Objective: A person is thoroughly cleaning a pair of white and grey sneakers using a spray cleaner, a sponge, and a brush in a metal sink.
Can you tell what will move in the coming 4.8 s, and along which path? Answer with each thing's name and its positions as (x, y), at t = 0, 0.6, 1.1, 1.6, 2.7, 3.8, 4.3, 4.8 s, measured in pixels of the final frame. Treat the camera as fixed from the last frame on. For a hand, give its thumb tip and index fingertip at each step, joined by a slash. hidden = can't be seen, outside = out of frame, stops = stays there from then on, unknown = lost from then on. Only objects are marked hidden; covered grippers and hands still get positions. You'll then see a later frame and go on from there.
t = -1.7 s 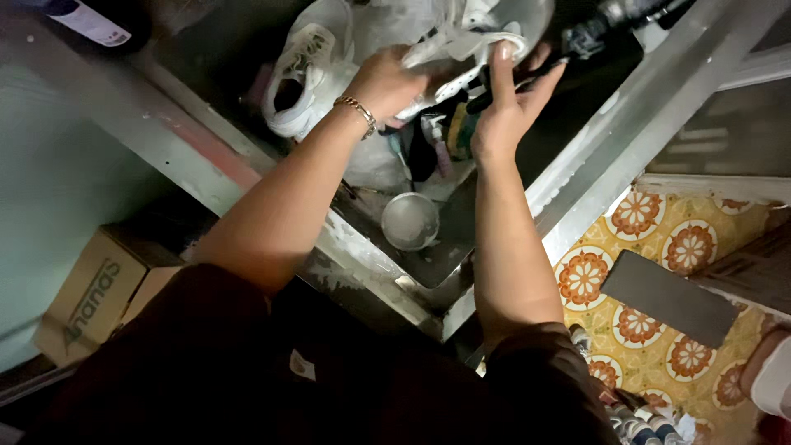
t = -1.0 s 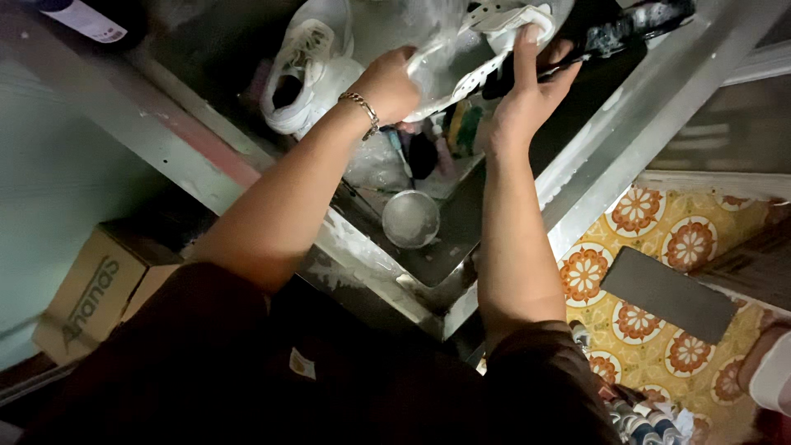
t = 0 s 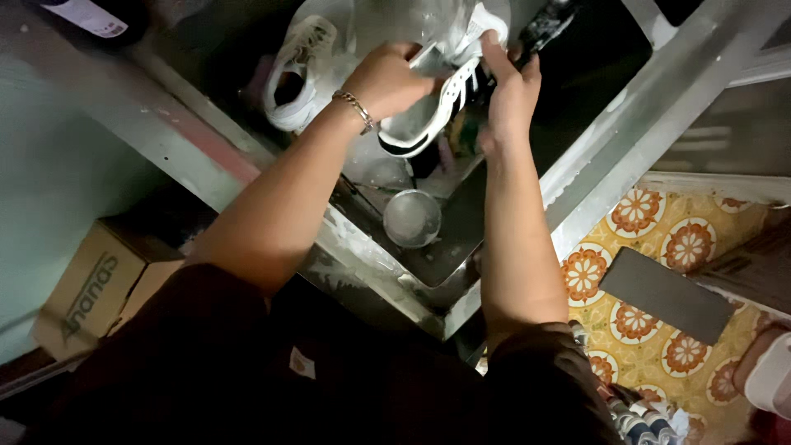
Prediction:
white sneaker with black stripes and brown sole: (445, 80) (443, 77) (443, 75) (456, 63) (434, 57) (443, 83) (469, 56) (466, 82)
black long-handled brush: (541, 31) (537, 30) (559, 33) (617, 42) (526, 36) hidden hidden hidden
left hand: (425, 86)/(430, 83) (415, 85)/(411, 92) (412, 73)/(443, 67) (444, 65)/(459, 41) (421, 35)/(408, 39) (366, 17)/(381, 12) unknown
right hand: (490, 43)/(504, 30) (488, 45)/(519, 49) (503, 40)/(535, 44) (507, 60)/(561, 54) (482, 54)/(490, 61) (433, 71)/(439, 57) (438, 82)/(504, 25) (449, 76)/(476, 56)

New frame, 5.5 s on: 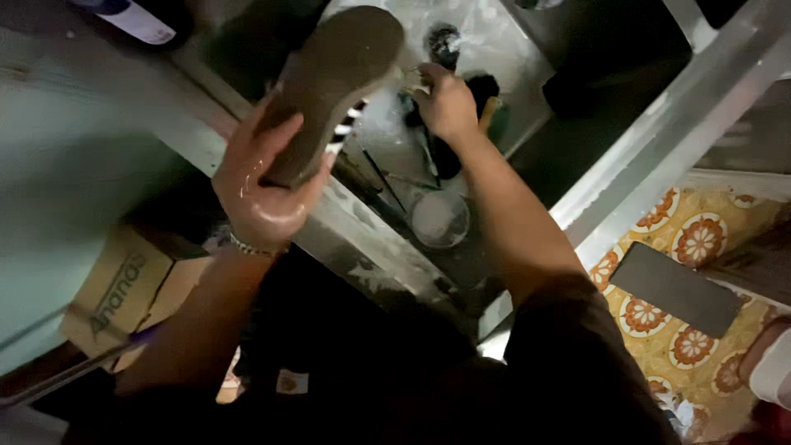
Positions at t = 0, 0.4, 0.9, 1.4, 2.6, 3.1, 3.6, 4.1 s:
white sneaker with black stripes and brown sole: (334, 89) (331, 107) (329, 128) (348, 145) (484, 339) (486, 335) (471, 333) (472, 328)
yellow scrub brush: hidden hidden hidden (498, 112) (581, 306) (570, 300) (504, 320) (552, 307)
left hand: (334, 147)/(297, 121) (330, 170)/(297, 153) (318, 187)/(303, 183) (337, 195)/(317, 184) (448, 358)/(460, 329) (463, 363)/(457, 326) (458, 358)/(452, 321) (456, 354)/(458, 313)
right hand: (415, 92)/(422, 65) (421, 77)/(422, 71) (405, 102)/(409, 78) (468, 116)/(499, 110) (578, 330)/(585, 297) (560, 316)/(569, 297) (489, 337)/(495, 325) (540, 329)/(543, 316)

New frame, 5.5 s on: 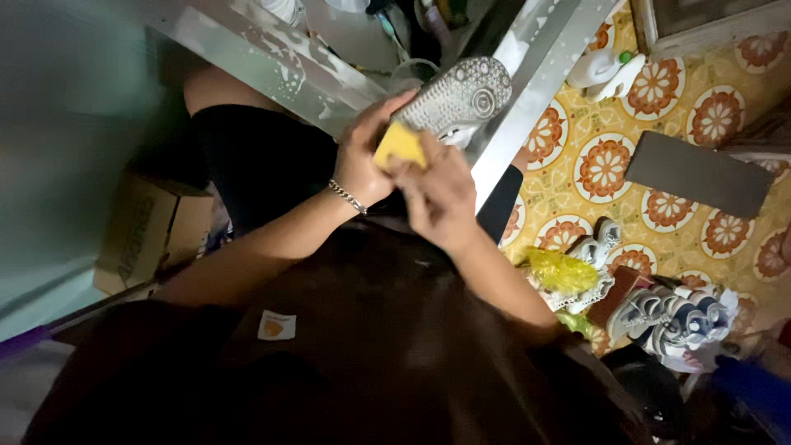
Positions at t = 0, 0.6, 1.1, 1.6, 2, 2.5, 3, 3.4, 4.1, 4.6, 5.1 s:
white sneaker with black stripes and brown sole: (445, 109) (449, 106) (432, 118) (448, 104) (433, 115) (444, 105) (430, 117) (449, 107) (432, 117) (438, 111) (413, 71)
yellow scrub brush: (403, 148) (402, 128) (462, 82) (399, 131) (466, 75) (384, 145) (453, 85) (404, 139) (452, 86) (506, 50) (545, 46)
left hand: (422, 156)/(414, 98) (423, 142)/(412, 98) (417, 153)/(414, 97) (422, 142)/(414, 102) (418, 154)/(411, 97) (419, 151)/(404, 97) (420, 154)/(415, 94) (429, 143)/(410, 100) (416, 153)/(410, 99) (414, 151)/(408, 98) (403, 128)/(360, 76)
right hand: (399, 174)/(396, 176) (405, 161)/(394, 155) (456, 108)/(451, 91) (400, 164)/(399, 166) (463, 107)/(462, 108) (388, 168)/(381, 166) (455, 116)/(446, 118) (410, 167)/(405, 171) (452, 115)/(444, 121) (506, 75)/(494, 81) (543, 65)/(563, 46)

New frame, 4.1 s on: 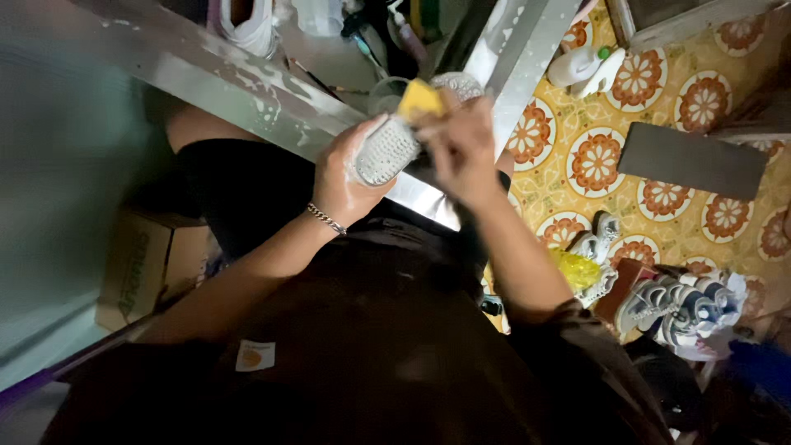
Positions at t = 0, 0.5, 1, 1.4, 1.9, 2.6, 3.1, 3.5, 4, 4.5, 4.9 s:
white sneaker with black stripes and brown sole: (408, 133) (413, 126) (383, 92) (345, 55) (264, 39) (285, 12) (318, 39) (305, 32) (322, 37) (319, 45) (284, 2)
yellow scrub brush: (423, 103) (474, 62) (511, 56) (408, 20) (408, 24) (408, 29) outside (317, 3) outside outside (302, 52)
left hand: (396, 169)/(384, 118) (394, 167)/(382, 116) (379, 147)/(331, 101) (302, 78)/(297, 20) (292, 36)/outside outside outside outside outside outside outside
right hand: (426, 130)/(419, 137) (477, 86)/(465, 94) (510, 75)/(529, 55) (372, 63)/outside (404, 103)/(400, 90) (412, 52)/(414, 12) (350, 32)/outside (319, 28)/outside (343, 17)/outside (342, 25)/(349, 14) (310, 60)/(322, 58)

